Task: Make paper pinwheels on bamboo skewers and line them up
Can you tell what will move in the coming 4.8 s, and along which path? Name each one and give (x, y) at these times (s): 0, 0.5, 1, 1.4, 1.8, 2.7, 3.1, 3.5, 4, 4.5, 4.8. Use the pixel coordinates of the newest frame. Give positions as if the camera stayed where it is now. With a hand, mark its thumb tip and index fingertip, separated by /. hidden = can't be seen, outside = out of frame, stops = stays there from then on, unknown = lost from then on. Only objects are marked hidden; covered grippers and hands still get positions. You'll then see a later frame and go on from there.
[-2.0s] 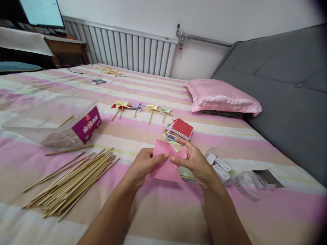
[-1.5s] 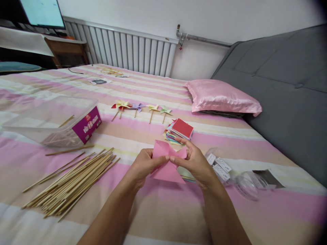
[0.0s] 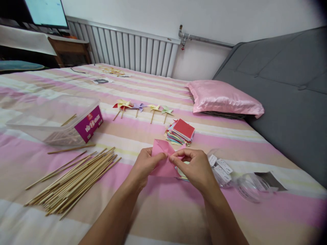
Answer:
pink paper pinwheel: (166, 157) (167, 158) (167, 158) (167, 156) (160, 151) (156, 145) (158, 144) (159, 143) (161, 143) (163, 144) (164, 144)
left hand: (169, 155)/(168, 160) (171, 157)/(170, 159) (171, 156)/(170, 158) (170, 154)/(167, 157) (161, 148)/(158, 153) (159, 144)/(155, 149) (159, 145)/(157, 151) (160, 144)/(159, 150) (163, 145)/(161, 151) (166, 146)/(163, 151) (167, 146)/(165, 150)
right hand: (171, 157)/(170, 160) (172, 157)/(171, 160) (172, 155)/(174, 154) (178, 151)/(184, 136) (187, 144)/(193, 135) (160, 160)/(157, 157) (163, 153)/(163, 155) (166, 151)/(166, 154) (167, 149)/(169, 156) stops

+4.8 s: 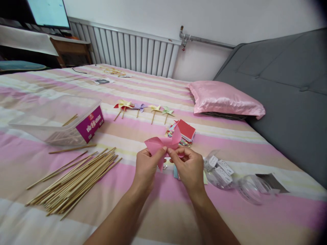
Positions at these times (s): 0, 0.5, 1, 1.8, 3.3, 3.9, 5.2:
pink paper pinwheel: (165, 145) (163, 146) (170, 149) (171, 169) (159, 148) (161, 146) (166, 145)
left hand: (168, 147)/(167, 151) (164, 146)/(162, 151) (169, 149)/(170, 152) (173, 170)/(167, 174) (159, 147)/(155, 150) (162, 148)/(160, 153) (167, 149)/(165, 159)
right hand: (170, 149)/(171, 156) (168, 150)/(179, 146) (174, 149)/(182, 138) (173, 171)/(172, 149) (162, 162)/(159, 160) (164, 153)/(165, 157) (168, 151)/(167, 157)

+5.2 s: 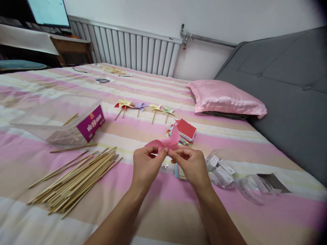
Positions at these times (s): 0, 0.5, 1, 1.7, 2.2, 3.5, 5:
pink paper pinwheel: (167, 144) (152, 141) (150, 141) (151, 141) (151, 141) (158, 143) (168, 146)
small metal thumbtack: hidden hidden (164, 167) (165, 160) (165, 160) (180, 145) (169, 152)
left hand: (168, 149)/(166, 159) (151, 146)/(150, 150) (149, 145)/(146, 150) (151, 146)/(148, 151) (150, 146)/(146, 152) (158, 145)/(156, 152) (169, 151)/(163, 163)
right hand: (169, 151)/(168, 156) (173, 162)/(169, 159) (167, 169)/(161, 167) (169, 159)/(166, 160) (169, 158)/(165, 161) (182, 146)/(181, 145) (172, 151)/(172, 154)

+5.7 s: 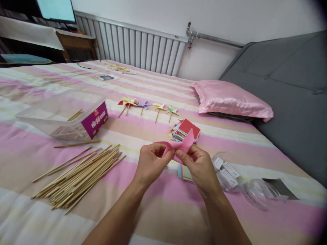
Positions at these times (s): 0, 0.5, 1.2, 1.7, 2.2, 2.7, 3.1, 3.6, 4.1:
pink paper pinwheel: (176, 147) (177, 147) (177, 147) (180, 148) (181, 152) (178, 153) (179, 152) (185, 158) (187, 158)
bamboo skewer: hidden hidden hidden hidden hidden hidden hidden (145, 147) (162, 147)
left hand: (177, 150)/(174, 159) (178, 151)/(175, 155) (177, 152)/(174, 159) (178, 154)/(179, 156) (177, 156)/(180, 157) (115, 161)/(117, 161) (118, 163)/(118, 164) (152, 139)/(150, 139) (162, 151)/(163, 150)
right hand: (177, 150)/(173, 145) (178, 151)/(174, 146) (178, 151)/(175, 148) (178, 151)/(175, 148) (177, 152)/(176, 152) (176, 153)/(175, 150) (177, 153)/(176, 151) (181, 157)/(181, 158) (181, 161)/(180, 160)

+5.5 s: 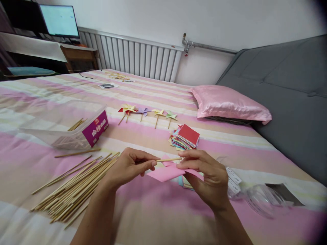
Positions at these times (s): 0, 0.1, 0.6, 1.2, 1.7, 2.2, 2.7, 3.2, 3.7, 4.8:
pink paper pinwheel: (175, 171) (175, 171) (174, 171) (174, 170) (174, 170) (174, 171) (174, 171) (175, 171) (175, 171) (181, 141)
bamboo skewer: (163, 161) (163, 161) (163, 161) (164, 161) (164, 161) (163, 161) (163, 161) (164, 160) (164, 161) (164, 151)
left hand: (158, 164)/(160, 163) (158, 164)/(160, 163) (158, 164)/(161, 164) (158, 164)/(160, 163) (157, 164)/(159, 163) (158, 163)/(159, 163) (157, 164)/(159, 163) (156, 164)/(159, 163) (157, 164)/(159, 163) (159, 155)/(162, 160)
right hand: (183, 167)/(178, 167) (183, 167)/(178, 167) (182, 166)/(178, 166) (182, 166)/(179, 166) (183, 166)/(179, 167) (185, 167)/(179, 167) (184, 166)/(179, 166) (185, 167)/(179, 166) (187, 167)/(179, 166) (201, 146)/(202, 138)

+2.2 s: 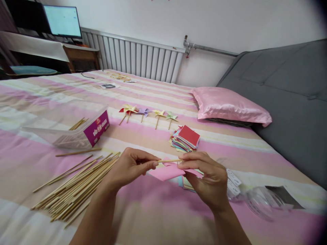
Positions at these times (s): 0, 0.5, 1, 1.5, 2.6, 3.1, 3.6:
pink paper pinwheel: (175, 171) (175, 171) (176, 172) (176, 171) (182, 142) (166, 124) (154, 151)
small metal thumbtack: hidden hidden hidden hidden (182, 141) (166, 123) (154, 151)
bamboo skewer: (164, 161) (164, 161) (165, 161) (165, 161) (165, 151) (165, 149) (151, 172)
left hand: (159, 163)/(160, 164) (158, 164)/(160, 164) (157, 164)/(160, 163) (158, 164)/(160, 163) (160, 155)/(162, 161) (169, 152)/(167, 155) (154, 182)/(157, 182)
right hand: (186, 167)/(180, 168) (185, 167)/(179, 167) (186, 167)/(180, 167) (188, 167)/(180, 166) (202, 147)/(203, 139) (181, 150)/(177, 148) (152, 179)/(149, 175)

